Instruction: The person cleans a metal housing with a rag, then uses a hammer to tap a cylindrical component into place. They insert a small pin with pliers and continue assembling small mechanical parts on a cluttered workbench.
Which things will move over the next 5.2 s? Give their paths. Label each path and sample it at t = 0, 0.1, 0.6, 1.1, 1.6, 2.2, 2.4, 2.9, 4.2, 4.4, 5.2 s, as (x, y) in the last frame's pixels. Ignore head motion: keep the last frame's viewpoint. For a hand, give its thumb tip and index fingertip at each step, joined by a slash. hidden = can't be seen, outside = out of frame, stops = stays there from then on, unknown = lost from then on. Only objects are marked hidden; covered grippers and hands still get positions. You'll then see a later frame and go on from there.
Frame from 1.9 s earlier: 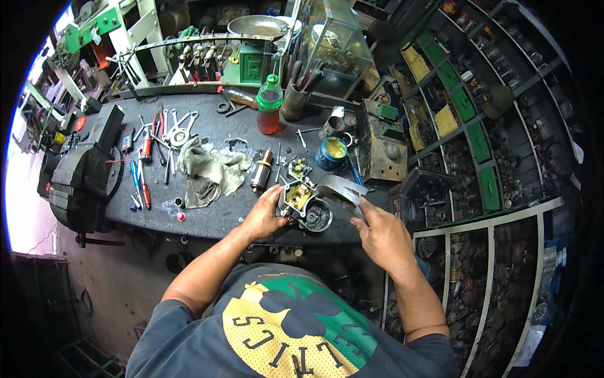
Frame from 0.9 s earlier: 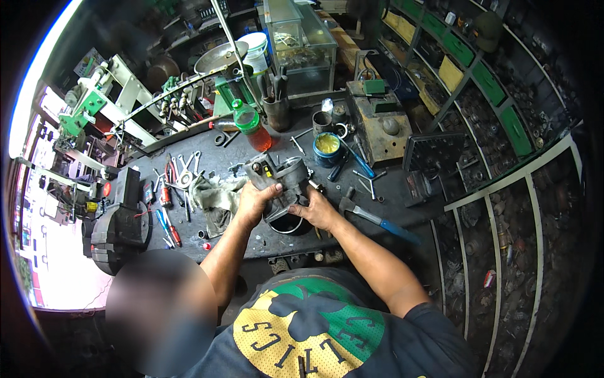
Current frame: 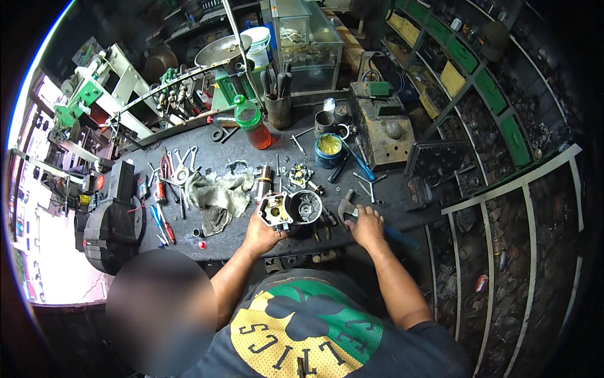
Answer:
claw hammer with blue handle: (370, 223) (371, 224) (369, 220) (369, 220) (369, 220) (371, 216) (375, 205) (337, 196) (343, 214) (322, 207) (325, 179)
silver metal starter housing: (289, 209) (289, 210) (290, 194) (288, 224) (292, 214) (301, 209) (303, 206) (303, 205) (303, 205) (302, 206) (308, 201)
left hand: (293, 228)/(284, 204) (290, 231)/(285, 206) (292, 223)/(283, 201) (285, 240)/(280, 212) (288, 234)/(279, 205) (296, 227)/(279, 198) (299, 222)/(279, 195) (303, 223)/(282, 194) (302, 225)/(278, 192) (301, 226)/(282, 193) (304, 226)/(284, 193)
right hand: (347, 223)/(354, 204) (353, 222)/(358, 205) (328, 228)/(328, 208) (366, 202)/(373, 189) (366, 177)/(368, 165) (364, 224)/(363, 205) (365, 210)/(366, 196) (311, 211)/(312, 200) (323, 231)/(324, 221) (301, 223)/(302, 212) (304, 193)/(322, 193)

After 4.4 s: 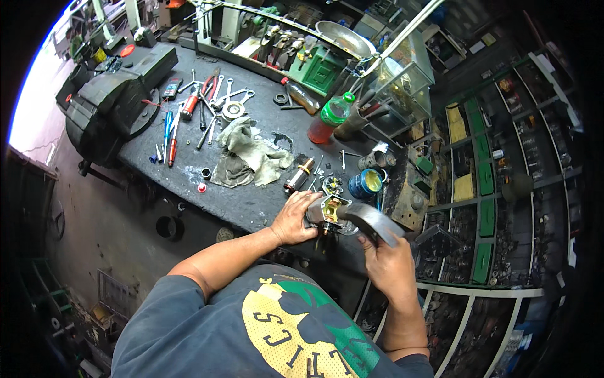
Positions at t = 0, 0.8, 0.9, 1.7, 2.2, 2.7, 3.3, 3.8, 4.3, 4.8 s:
claw hammer with blue handle: (381, 232) (389, 212) (384, 212) (392, 231) (376, 255) (357, 260) (362, 260) stops
silver metal starter housing: (329, 213) (335, 212) (332, 210) (329, 204) (336, 180) (342, 194) (346, 183) (331, 186) (239, 198) (232, 204)
black hollow metal cylinder: (348, 234) (348, 234) (348, 234) (348, 234) (348, 234) (348, 234) (348, 234) (323, 220) (308, 212) (290, 123)
left hand: (316, 229)/(320, 192) (316, 229)/(320, 192) (315, 229)/(317, 191) (319, 222)/(323, 195) (336, 177)/(330, 177) (328, 207)/(329, 187) (344, 196)/(337, 175) (326, 183)/(326, 181) (217, 191)/(247, 195) (215, 200)/(246, 207)
right hand: (362, 235)/(364, 227) (369, 212)/(375, 220) (367, 214)/(373, 222) (364, 209)/(369, 215) (368, 247)/(367, 252) (349, 254)/(359, 245) (330, 216)/(334, 190) (312, 220)/(327, 194) (313, 219)/(318, 218) (299, 133)/(297, 138)

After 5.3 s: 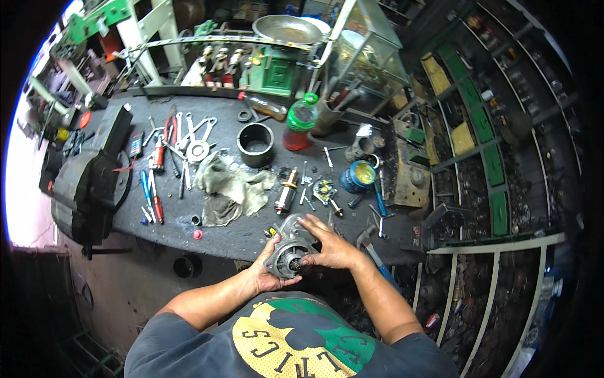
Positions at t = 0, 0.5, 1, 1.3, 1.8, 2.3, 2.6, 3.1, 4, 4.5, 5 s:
silver metal starter housing: (292, 249) (301, 241) (301, 237) (301, 237) (308, 239) (313, 239) (308, 239) (308, 240) (306, 240) (309, 240) (303, 239)
small steel bolt: (310, 203) (310, 203) (302, 200) (322, 208) (315, 249) hidden hidden hidden hidden hidden hidden
left hand: (275, 232)/(303, 248) (290, 231)/(303, 260) (276, 234)/(284, 253) (263, 239)/(258, 234) (293, 255)/(282, 222) (308, 260)/(311, 251) (305, 260)/(308, 254) (287, 255)/(294, 240) (282, 242)/(283, 229) (291, 231)/(290, 216) (288, 229)/(290, 219)
right hand: (299, 262)/(297, 218) (312, 237)/(322, 222) (303, 206)/(310, 202) (322, 214)/(322, 212) (318, 258)/(316, 253) (334, 216)/(333, 207) (310, 177)/(304, 170) (293, 192)/(289, 191) (306, 229)/(304, 224) (336, 211)/(321, 188) (375, 225)/(375, 215)

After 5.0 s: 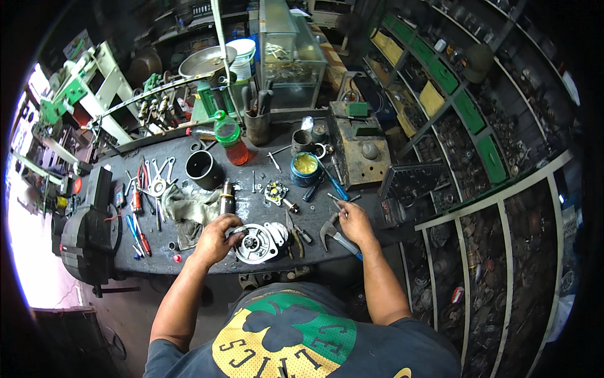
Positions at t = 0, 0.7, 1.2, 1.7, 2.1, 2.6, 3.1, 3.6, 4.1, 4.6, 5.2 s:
silver metal starter housing: (259, 242) (261, 243) (266, 243) (261, 243) (266, 242) (265, 241) (265, 248) (272, 239) (271, 235) (270, 233) (277, 231)
silver T-handle socket wrench: (276, 159) (276, 159) (285, 154) (247, 195) (244, 210) (254, 206) (272, 217) (243, 209) (243, 208) (256, 229) (259, 220)
left hand: (242, 235)/(241, 226) (242, 237)/(246, 229) (247, 237)/(250, 225) (245, 237)/(245, 227) (252, 233)/(251, 226) (257, 230)/(255, 219) (265, 228)/(262, 216) (256, 227)/(256, 214) (262, 225)/(261, 216) (262, 219)/(262, 208) (267, 220)/(266, 210)
right hand: (341, 213)/(340, 203) (334, 186)/(333, 179) (281, 165)/(282, 163) (255, 216)/(256, 212) (254, 226)/(254, 221) (256, 226)/(253, 221) (260, 222)/(256, 217) (254, 225)/(259, 217) (257, 222)/(247, 207) (248, 212)/(237, 203) (258, 217)/(249, 207)

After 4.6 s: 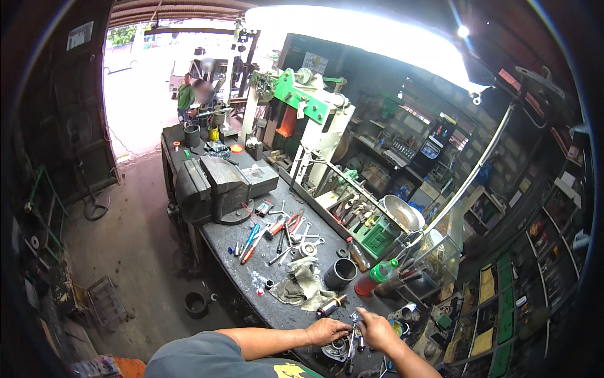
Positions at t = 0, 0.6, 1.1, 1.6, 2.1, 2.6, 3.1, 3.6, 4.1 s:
silver T-handle socket wrench: (353, 338) (358, 335) (357, 322) (343, 336) (332, 339) (345, 332) (350, 322) (355, 319) (343, 346)
left hand: (347, 335)/(352, 330) (347, 338)/(351, 333) (348, 340)/(352, 335) (342, 337)/(344, 333) (336, 339)/(336, 335) stops
right hand: (358, 325)/(356, 315) (357, 333)/(356, 324) (354, 326)/(362, 329) (350, 323)/(357, 323) (344, 336)/(347, 333) (345, 331)/(349, 332) (352, 321)/(353, 316) (345, 334)/(348, 331) (342, 334)/(348, 335)

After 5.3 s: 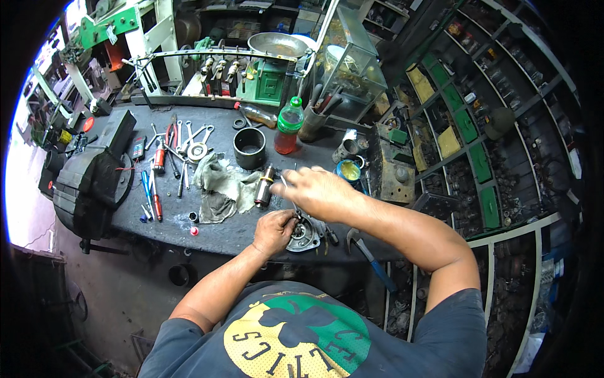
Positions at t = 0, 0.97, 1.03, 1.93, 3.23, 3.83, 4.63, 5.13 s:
silver T-handle socket wrench: (290, 197) hidden hidden (295, 216) (297, 188) (290, 230) (311, 228) (313, 204)
left hand: (295, 222)/(295, 215) (293, 225)/(294, 223) (292, 224)/(293, 222) (291, 220)/(292, 214) (295, 221)/(296, 215) (294, 223)/(296, 219) (296, 233)/(298, 220) (301, 234)/(300, 214)
right hand: (291, 205)/(293, 196) (292, 222)/(302, 215) (288, 220)/(295, 212) (295, 216)/(297, 208) (307, 218)/(298, 211) (301, 225)/(299, 217) (300, 218)/(312, 223) (310, 226)/(303, 222)

